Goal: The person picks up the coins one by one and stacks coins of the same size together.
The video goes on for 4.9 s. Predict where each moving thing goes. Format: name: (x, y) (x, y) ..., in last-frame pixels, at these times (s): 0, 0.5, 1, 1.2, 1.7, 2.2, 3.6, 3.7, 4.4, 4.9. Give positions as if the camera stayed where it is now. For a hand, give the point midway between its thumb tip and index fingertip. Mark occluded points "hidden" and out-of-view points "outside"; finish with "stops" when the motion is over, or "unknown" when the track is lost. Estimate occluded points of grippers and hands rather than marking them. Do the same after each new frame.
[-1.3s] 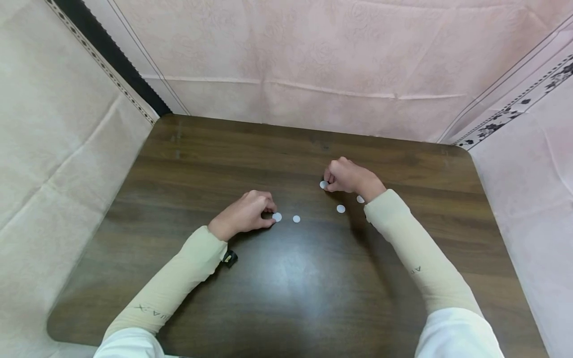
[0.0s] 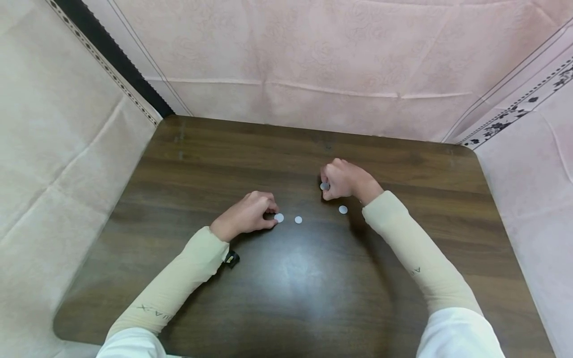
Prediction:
silver coin: (325, 186) (318, 192) (304, 201) (297, 206) (286, 214) (280, 217) stops
right hand: (324, 189) (316, 194) (303, 204) (296, 209) (285, 217) (281, 219) (279, 219) (279, 219) (293, 210) (324, 202)

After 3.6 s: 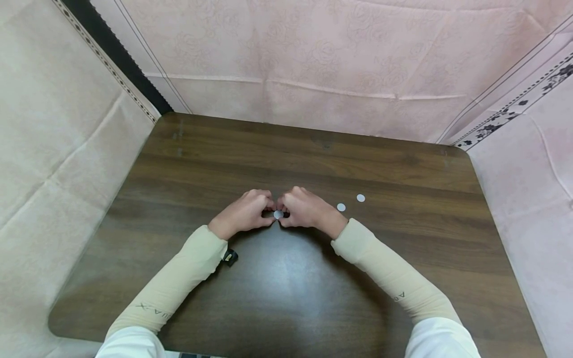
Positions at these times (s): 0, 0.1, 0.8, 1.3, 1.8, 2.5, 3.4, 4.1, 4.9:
silver coin: (341, 207) (341, 207) (341, 207) (341, 207) (341, 207) (339, 209) (324, 216) (318, 219) (318, 220)
left hand: (274, 217) (274, 217) (274, 217) (273, 217) (274, 217) (274, 217) (274, 217) (274, 214) (306, 220)
right hand: (278, 216) (278, 216) (292, 208) (323, 200) (338, 205) (342, 210) (328, 217) (319, 220) (323, 221)

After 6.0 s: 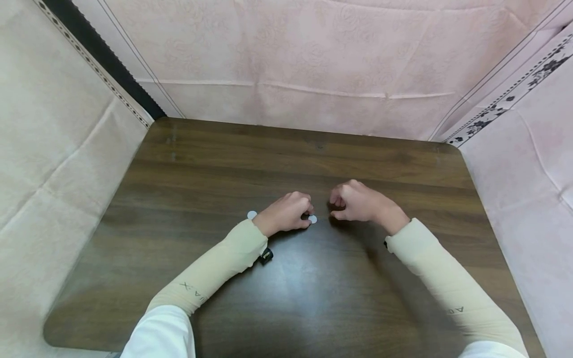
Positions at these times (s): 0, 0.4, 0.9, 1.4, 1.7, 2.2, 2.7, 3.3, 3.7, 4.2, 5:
silver coin: (355, 197) (355, 197) (355, 197) (354, 197) (355, 198) (349, 202) (333, 212) (315, 219) stops
right hand: (331, 209) (352, 197) (355, 197) (355, 200) (358, 201) (351, 204) (333, 214) (317, 220) stops

